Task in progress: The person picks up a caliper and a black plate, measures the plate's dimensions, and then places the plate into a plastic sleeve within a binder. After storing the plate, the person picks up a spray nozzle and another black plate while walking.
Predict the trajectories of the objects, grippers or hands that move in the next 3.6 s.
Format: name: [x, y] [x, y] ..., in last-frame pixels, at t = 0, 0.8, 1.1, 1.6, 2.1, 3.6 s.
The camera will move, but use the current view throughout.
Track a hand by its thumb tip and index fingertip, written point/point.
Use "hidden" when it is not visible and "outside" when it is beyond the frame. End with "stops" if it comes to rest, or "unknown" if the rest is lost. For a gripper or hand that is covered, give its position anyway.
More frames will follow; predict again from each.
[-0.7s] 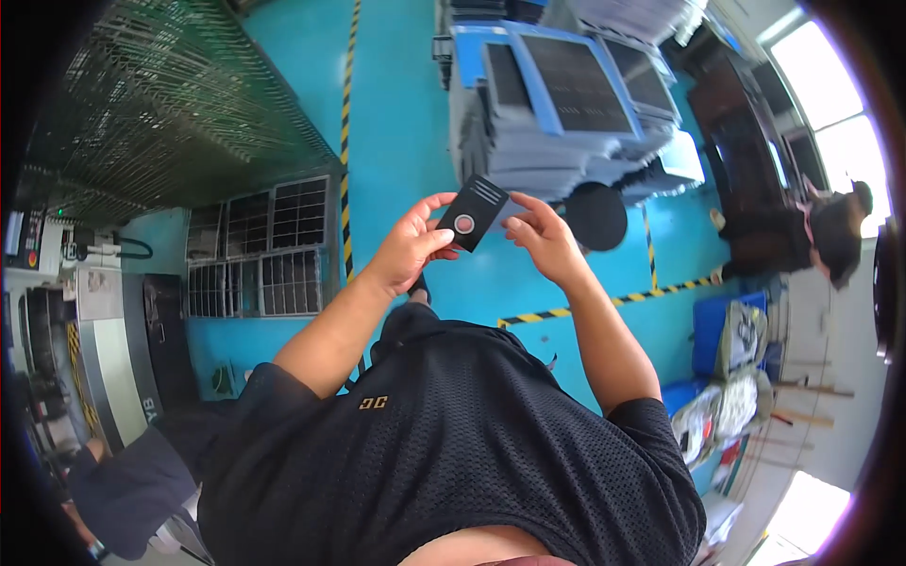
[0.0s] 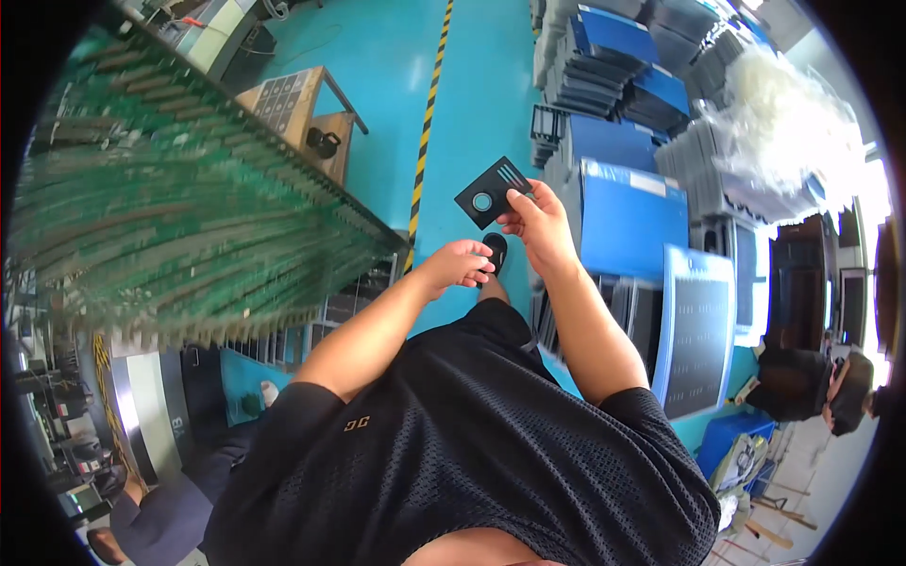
black plate with round hole: [494, 192] outside outside outside outside [215, 46]
left hand: [484, 255]/[488, 250] [413, 125]/[411, 128] [417, 14]/[418, 12] outside outside [212, 44]/[207, 57]
right hand: [514, 189]/[511, 183] outside outside outside outside [195, 30]/[197, 29]

